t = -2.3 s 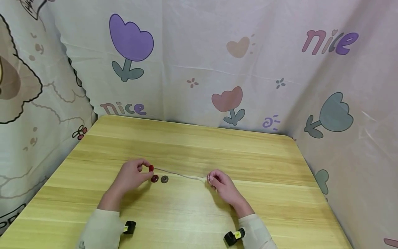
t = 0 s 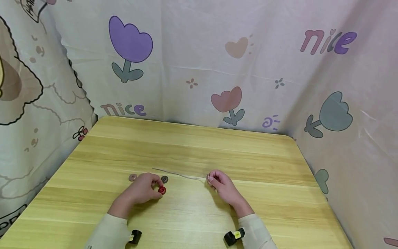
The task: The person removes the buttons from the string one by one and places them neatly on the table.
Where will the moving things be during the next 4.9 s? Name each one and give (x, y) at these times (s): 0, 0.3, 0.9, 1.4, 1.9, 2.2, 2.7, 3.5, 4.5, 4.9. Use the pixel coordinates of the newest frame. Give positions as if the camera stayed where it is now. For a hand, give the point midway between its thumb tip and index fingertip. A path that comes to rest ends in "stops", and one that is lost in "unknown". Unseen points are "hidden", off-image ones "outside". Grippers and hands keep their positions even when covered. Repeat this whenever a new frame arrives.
dusty pink button: (208, 178) (208, 177) (208, 178) (208, 178) (208, 178) (208, 178) (207, 178) (206, 178) (201, 176) (196, 174)
thin string: (181, 175) (181, 175) (182, 175) (187, 177) (196, 178) (200, 178) (176, 173) (176, 173) (172, 172) (202, 176)
left hand: (157, 195) (157, 194) (165, 187) (178, 182) (189, 181) (194, 181) (199, 181) (199, 179) (199, 181) (195, 179)

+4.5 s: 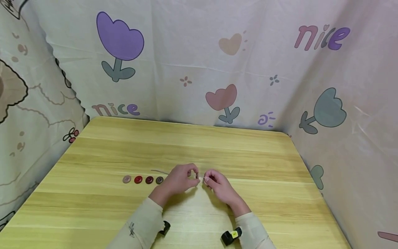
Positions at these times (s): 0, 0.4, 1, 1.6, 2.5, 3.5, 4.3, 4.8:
dusty pink button: (197, 176) (192, 174) (186, 172) (178, 169) (168, 166) (157, 164) (149, 163) (145, 163)
thin string: (167, 173) (198, 176) (194, 175) (189, 173) (182, 172) (179, 171) stops
left hand: (195, 181) (190, 179) (183, 176) (175, 174) (164, 170) (153, 167) (145, 166) (141, 166)

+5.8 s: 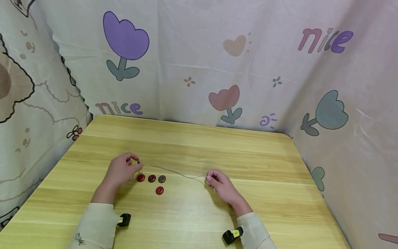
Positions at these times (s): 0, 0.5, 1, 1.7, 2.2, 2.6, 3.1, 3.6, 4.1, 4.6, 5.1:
dusty pink button: (139, 163) (140, 171) (142, 178) (146, 187) (149, 188) stops
thin string: (178, 173) (179, 174) (179, 173) (179, 173) (179, 173) (179, 173) (180, 173) (180, 174) (181, 174) (187, 176) (198, 176)
left hand: (135, 164) (136, 175) (138, 183) (141, 191) (145, 193) (146, 192) (146, 191) (156, 183) (168, 178) (180, 178) (192, 179)

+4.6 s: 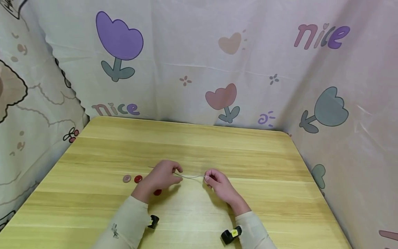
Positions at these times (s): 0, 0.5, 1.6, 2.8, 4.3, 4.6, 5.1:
dusty pink button: (206, 178) (206, 177) (205, 177) (203, 181) (200, 177) (201, 177) (198, 175)
thin string: (184, 176) (195, 177) (171, 171) stops
left hand: (177, 178) (189, 179) (198, 180) (192, 178) (198, 182) (199, 182) (195, 182)

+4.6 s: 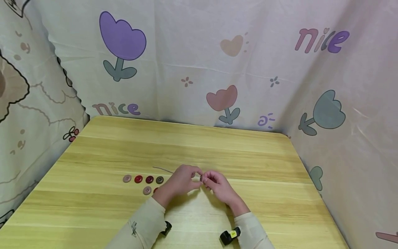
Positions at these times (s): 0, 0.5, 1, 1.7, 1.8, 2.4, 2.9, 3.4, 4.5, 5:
dusty pink button: (201, 178) (199, 176) (194, 174) (186, 169) (184, 169) (178, 167) (174, 166) (168, 164) (157, 162) (151, 162)
thin string: (172, 172) (169, 171) (199, 176) (194, 174) (194, 173) (189, 172) (186, 171) (183, 170) (179, 169) (178, 169)
left hand: (199, 183) (196, 182) (191, 179) (183, 175) (181, 174) (175, 173) (171, 171) (165, 168) (153, 165) (148, 165)

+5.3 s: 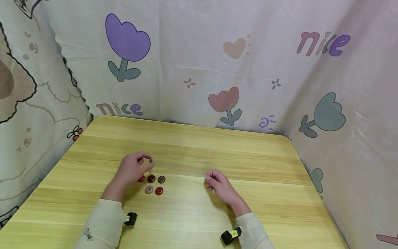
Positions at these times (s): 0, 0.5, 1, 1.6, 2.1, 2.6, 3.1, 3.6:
dusty pink button: (151, 160) (146, 159) (140, 160) (134, 161) (134, 172) (137, 181) (137, 187) (138, 189)
thin string: (178, 167) (177, 167) (175, 167) (187, 180) stops
left hand: (147, 164) (141, 163) (136, 162) (130, 164) (130, 175) (132, 186) (133, 192) (134, 192)

